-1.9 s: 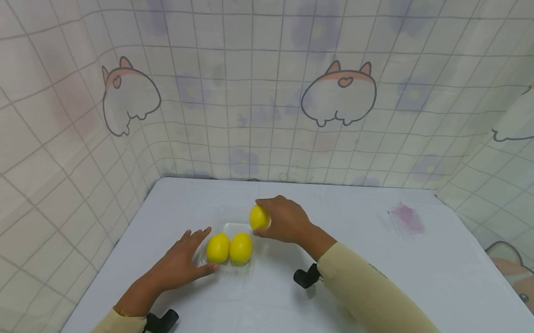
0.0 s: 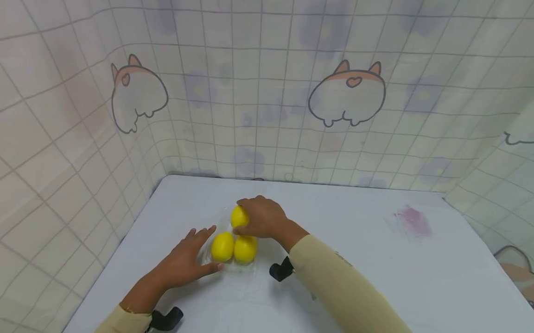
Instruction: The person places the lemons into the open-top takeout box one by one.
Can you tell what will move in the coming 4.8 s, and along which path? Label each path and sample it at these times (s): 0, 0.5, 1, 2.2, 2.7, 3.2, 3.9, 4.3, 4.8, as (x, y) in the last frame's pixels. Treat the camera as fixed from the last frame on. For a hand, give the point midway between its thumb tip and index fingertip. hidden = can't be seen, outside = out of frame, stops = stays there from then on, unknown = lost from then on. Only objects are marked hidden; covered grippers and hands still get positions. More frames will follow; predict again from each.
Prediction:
right hand: (237, 215) (234, 218) (236, 217) (255, 214) unknown

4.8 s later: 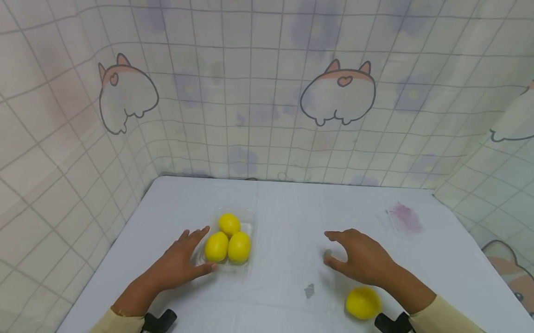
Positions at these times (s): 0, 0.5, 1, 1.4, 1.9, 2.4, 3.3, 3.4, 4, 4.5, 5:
yellow lemon: (363, 303) (363, 303) (363, 303) (363, 303) (367, 301) (362, 278) (355, 269) (354, 268) (340, 253) (325, 240) (315, 235)
right hand: (322, 245) (339, 258) (346, 275) (349, 278) (354, 290) (351, 270) (345, 266) (344, 265) (333, 250) (319, 239) (308, 233)

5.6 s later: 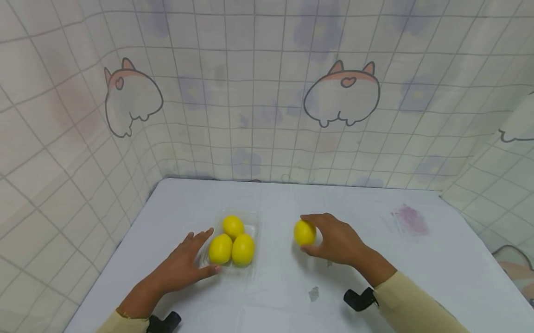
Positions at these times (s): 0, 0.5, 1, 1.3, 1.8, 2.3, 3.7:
yellow lemon: (305, 233) (292, 230) (280, 226) (275, 224) (264, 221) (255, 219) (248, 229)
right hand: (300, 230) (288, 227) (276, 224) (271, 222) (261, 219) (252, 217) (249, 225)

